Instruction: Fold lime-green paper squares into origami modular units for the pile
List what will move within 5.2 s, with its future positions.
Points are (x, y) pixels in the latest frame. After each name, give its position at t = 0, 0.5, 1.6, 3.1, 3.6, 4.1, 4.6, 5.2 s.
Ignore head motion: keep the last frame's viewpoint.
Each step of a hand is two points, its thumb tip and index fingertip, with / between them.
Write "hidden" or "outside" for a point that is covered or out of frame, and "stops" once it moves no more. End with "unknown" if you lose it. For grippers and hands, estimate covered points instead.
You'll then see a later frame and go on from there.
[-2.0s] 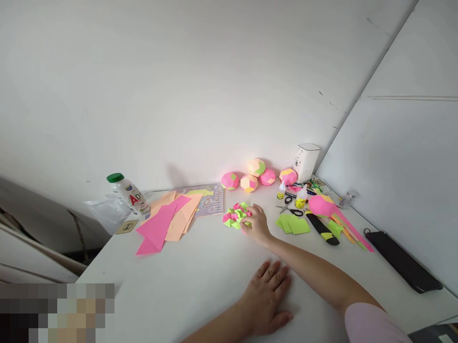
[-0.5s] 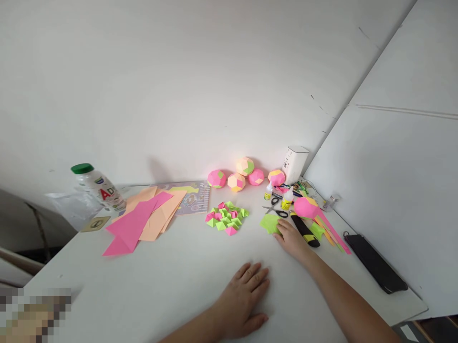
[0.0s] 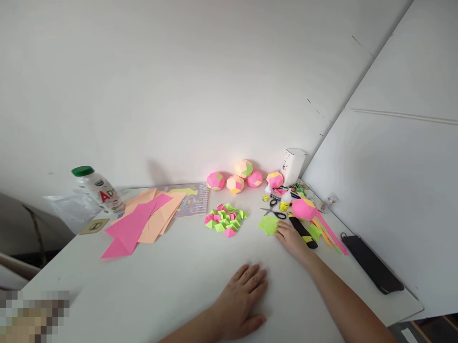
lime-green paper square: (271, 226) (272, 227) (278, 229) (254, 268) (251, 261) (247, 258) stops
left hand: (263, 324)/(273, 286) (263, 321)/(273, 285) (263, 320)/(274, 285) (250, 263)/(247, 270) (249, 260)/(248, 271) (251, 263)/(252, 264) (248, 260)/(248, 265) (248, 264)/(248, 271)
right hand: (276, 233)/(274, 234) (277, 234)/(276, 238) (281, 224)/(285, 232) (259, 258)/(253, 249) (253, 269)/(252, 271) (251, 260)/(249, 252) (251, 261)/(249, 260) (252, 262)/(248, 263)

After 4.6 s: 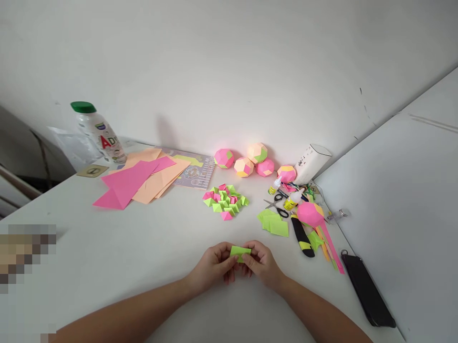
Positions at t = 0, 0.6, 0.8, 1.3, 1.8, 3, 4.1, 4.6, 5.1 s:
left hand: (240, 253)/(239, 258) (240, 256)/(238, 263) (240, 257)/(237, 265) (239, 256)/(236, 266) (241, 257)/(235, 266) (242, 259)/(236, 267) (239, 254)/(235, 261) (240, 256)/(234, 265) (235, 246)/(232, 257)
right hand: (243, 255)/(240, 252) (244, 256)/(239, 254) (243, 255)/(239, 254) (244, 256)/(238, 255) (243, 257)/(238, 255) (244, 256)/(242, 263) (248, 255)/(250, 254) (246, 258)/(244, 259) (241, 261)/(243, 268)

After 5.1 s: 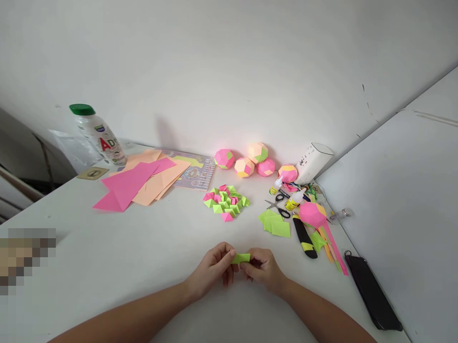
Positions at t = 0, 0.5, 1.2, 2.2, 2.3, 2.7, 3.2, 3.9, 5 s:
lime-green paper square: (242, 258) (242, 256) (240, 255) (240, 254) (239, 255) (241, 250) (243, 246) (243, 246) (249, 245)
left hand: (236, 248)/(233, 260) (235, 249)/(233, 260) (237, 255)/(235, 258) (241, 250)/(243, 256) (242, 249)/(244, 255) (242, 250)/(246, 256) (245, 247)/(252, 251) (246, 247)/(251, 250) (249, 252)/(248, 253)
right hand: (242, 264)/(244, 270) (242, 262)/(241, 269) (242, 262)/(242, 268) (248, 265)/(240, 252) (249, 264)/(240, 250) (247, 264)/(242, 247) (245, 261)/(244, 242) (245, 263)/(242, 258) (250, 250)/(248, 250)

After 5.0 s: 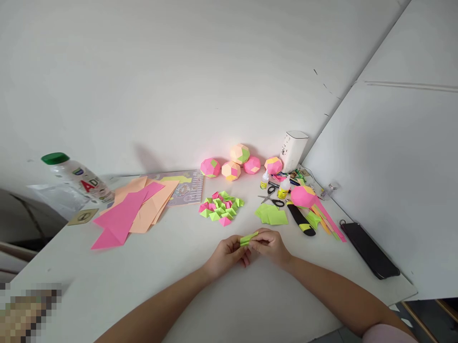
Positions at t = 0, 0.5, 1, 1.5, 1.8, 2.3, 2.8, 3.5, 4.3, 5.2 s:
left hand: (249, 245)/(250, 247) (250, 242)/(249, 247) (249, 242)/(247, 247) (249, 242)/(248, 246) (250, 242)/(247, 247) (250, 242)/(245, 249) (250, 245)/(246, 251) (248, 244)/(244, 248) (247, 243)/(234, 240) (248, 245)/(249, 247)
right hand: (250, 244)/(249, 244) (251, 241)/(252, 245) (251, 242)/(253, 235) (250, 240)/(252, 245) (250, 241)/(252, 246) (250, 241)/(252, 247) (249, 246)/(253, 250) (251, 246)/(250, 244) (251, 249)/(253, 248) (252, 242)/(254, 244)

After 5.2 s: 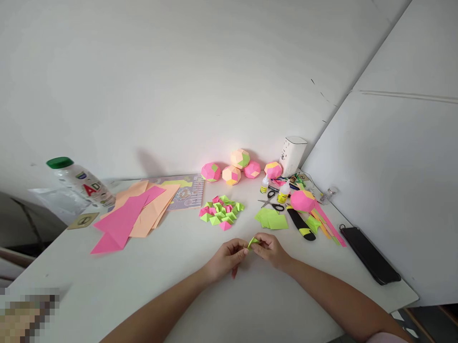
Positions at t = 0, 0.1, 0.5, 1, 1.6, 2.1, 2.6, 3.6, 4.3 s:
left hand: (249, 249)/(250, 252) (249, 249)/(247, 252) (245, 241)/(238, 244) (244, 239)/(245, 250) (250, 247)/(249, 254) (249, 246)/(247, 253) stops
right hand: (252, 246)/(254, 249) (251, 247)/(257, 250) (252, 247)/(257, 246) (251, 252)/(247, 253) (250, 248)/(251, 250) (250, 248)/(252, 252) (251, 247)/(252, 240) (249, 244)/(249, 246) (250, 245)/(250, 249)

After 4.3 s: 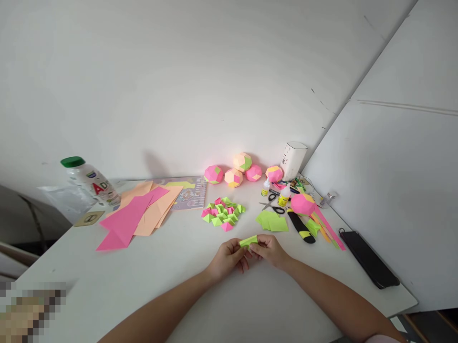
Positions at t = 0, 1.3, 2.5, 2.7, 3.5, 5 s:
lime-green paper square: (248, 241) (247, 243) (248, 239) (251, 239) (252, 251) (248, 248)
left hand: (250, 245)/(247, 250) (250, 247)/(246, 252) (245, 243)/(242, 239) (247, 246)/(249, 242) (247, 253)/(250, 242) (247, 248)/(253, 249)
right hand: (250, 245)/(251, 250) (251, 252)/(249, 249) (255, 247)/(253, 237) (253, 245)/(252, 243) (251, 251)/(261, 253) (251, 247)/(251, 246)

